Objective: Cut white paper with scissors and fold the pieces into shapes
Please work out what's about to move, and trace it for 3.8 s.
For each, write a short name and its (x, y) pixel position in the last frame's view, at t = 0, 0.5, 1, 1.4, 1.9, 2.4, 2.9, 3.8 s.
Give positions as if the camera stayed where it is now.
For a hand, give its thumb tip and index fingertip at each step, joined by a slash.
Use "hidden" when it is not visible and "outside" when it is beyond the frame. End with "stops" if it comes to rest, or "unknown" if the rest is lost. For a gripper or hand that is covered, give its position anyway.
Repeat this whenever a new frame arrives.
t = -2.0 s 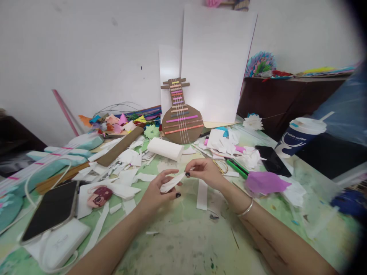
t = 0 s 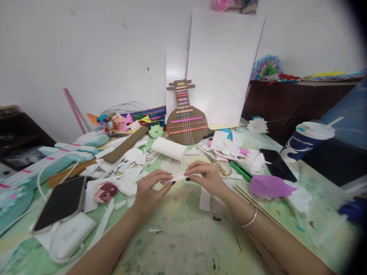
folded white paper strip: (178, 176) (177, 175) (178, 177) (179, 181) (181, 183) (180, 178) (179, 179) (176, 188)
left hand: (172, 180)/(174, 180) (169, 183)/(164, 177) (166, 177)/(165, 177) (172, 183)/(174, 182) (172, 186)/(179, 184) (174, 185)/(174, 180) (171, 180)/(173, 177) (170, 187)/(174, 187)
right hand: (187, 177)/(184, 175) (189, 177)/(187, 174) (190, 176)/(186, 176) (188, 179)/(185, 179) (189, 176)/(189, 173) (187, 177)/(187, 174) (185, 181)/(183, 178) (185, 188)/(179, 190)

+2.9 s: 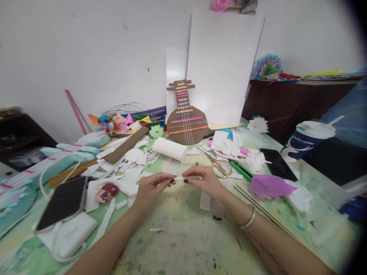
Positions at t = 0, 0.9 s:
folded white paper strip: (179, 179) (176, 187)
left hand: (171, 179)/(174, 177) (170, 187)/(174, 187)
right hand: (186, 180)/(183, 178) (185, 187)/(180, 190)

